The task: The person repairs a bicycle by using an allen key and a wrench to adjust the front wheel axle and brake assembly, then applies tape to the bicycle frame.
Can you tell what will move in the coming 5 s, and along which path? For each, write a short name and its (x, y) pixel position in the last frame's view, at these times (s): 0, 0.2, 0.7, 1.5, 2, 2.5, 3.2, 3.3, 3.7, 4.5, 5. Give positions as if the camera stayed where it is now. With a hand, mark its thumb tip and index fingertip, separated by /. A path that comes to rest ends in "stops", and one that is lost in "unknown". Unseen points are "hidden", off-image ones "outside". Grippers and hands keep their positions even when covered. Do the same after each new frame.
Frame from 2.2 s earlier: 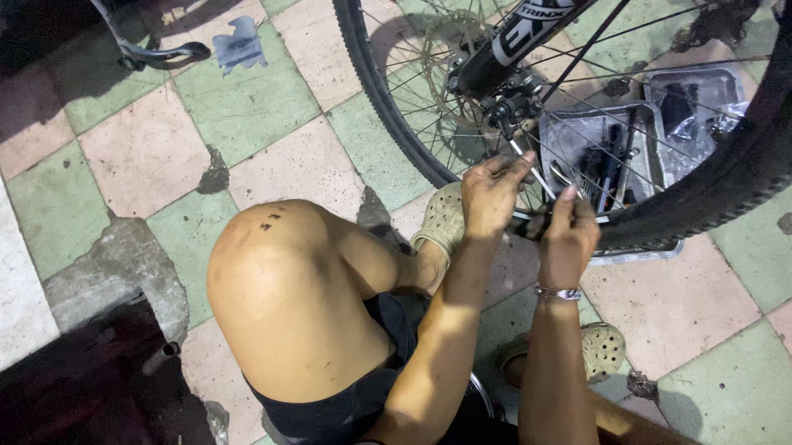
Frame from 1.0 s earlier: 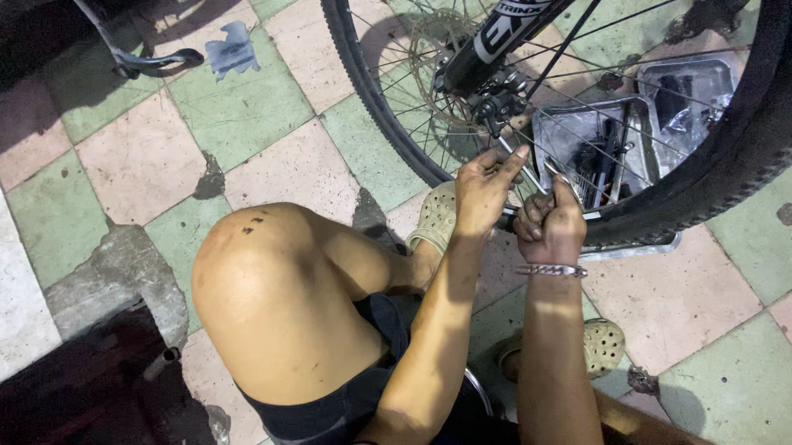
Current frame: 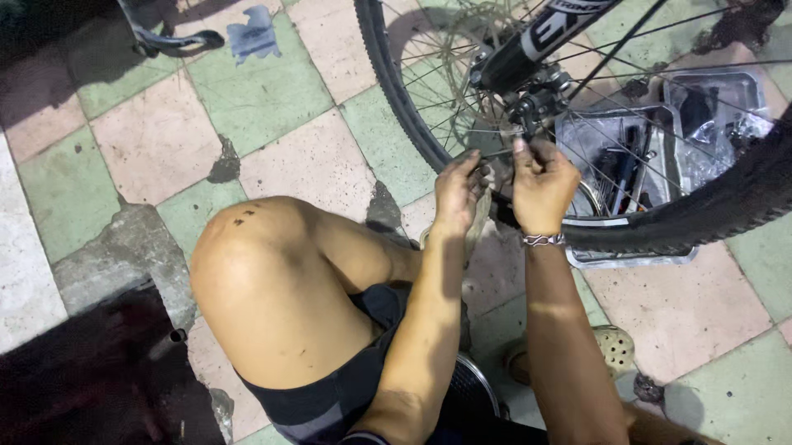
silver L-shaped allen key: (495, 155) (502, 155) (501, 156) (493, 172) (488, 167) (501, 163) (496, 154) (497, 155) (499, 156) (504, 161) (500, 165)
left hand: (473, 153)/(477, 152) (484, 153)/(486, 151) (485, 157)/(475, 158) (470, 182)/(469, 182) (476, 176)/(458, 179) (486, 177)/(478, 185) (465, 183)/(467, 167) (471, 181)/(471, 163) (472, 181)/(477, 163) (487, 173)/(480, 158) (479, 184)/(475, 176)
right hand: (519, 144)/(525, 147) (523, 143)/(530, 143) (522, 147)/(530, 146) (524, 151)/(526, 159) (521, 140)/(521, 148) (531, 132)/(528, 136) (533, 130)/(538, 140) (531, 131)/(537, 139) (531, 134)/(537, 134) (533, 138)/(540, 143) (539, 133)/(545, 147)

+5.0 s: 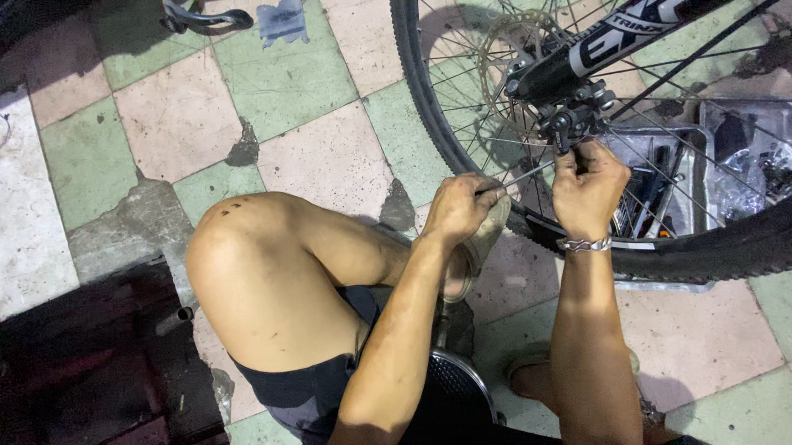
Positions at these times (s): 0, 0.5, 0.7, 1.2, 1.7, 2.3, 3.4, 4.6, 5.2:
silver L-shaped allen key: (526, 176) (531, 174) (534, 177) (549, 167) (549, 159) (543, 157) (550, 159) (566, 165) (565, 163)
left hand: (503, 192)/(500, 184) (514, 187)/(498, 197) (517, 191)/(500, 206) (513, 188)/(513, 177) (520, 178)/(512, 163) (519, 175)/(515, 167) (528, 178)/(506, 188) (552, 185)/(532, 194) (538, 189)/(531, 187)
right hand: (568, 148)/(573, 162) (559, 148)/(556, 156) (561, 152)/(559, 161) (584, 149)/(575, 157) (590, 132)/(588, 138) (587, 128)/(584, 141) (586, 128)/(580, 137) (591, 134)/(585, 143) (603, 135)/(598, 143)

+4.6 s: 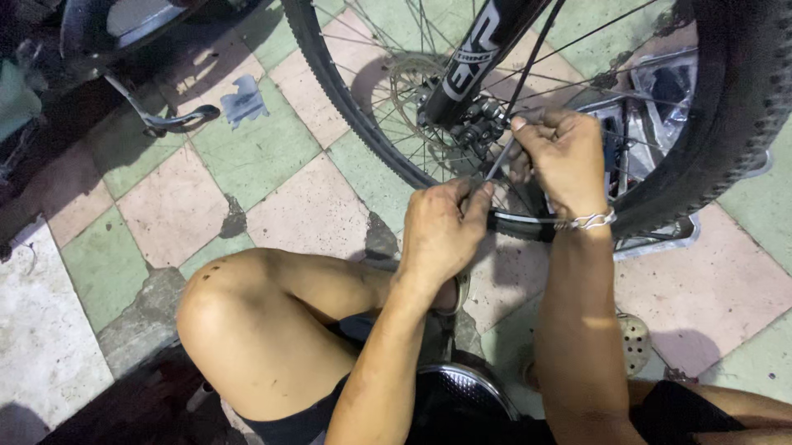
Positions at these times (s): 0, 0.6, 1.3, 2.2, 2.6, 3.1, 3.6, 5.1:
left hand: (487, 186)/(477, 198) (483, 190)/(480, 189) (485, 167)/(474, 160) (465, 181)/(457, 175) (474, 183)/(466, 177) (476, 178)/(457, 176) (474, 182)/(463, 200) (472, 319)/(469, 308)
right hand: (515, 122)/(515, 131) (525, 120)/(525, 128) (516, 122)/(524, 125) (514, 123)/(521, 130) (518, 114)/(523, 125) (515, 113)/(520, 126) (513, 113)/(518, 129) (500, 271)/(502, 274)

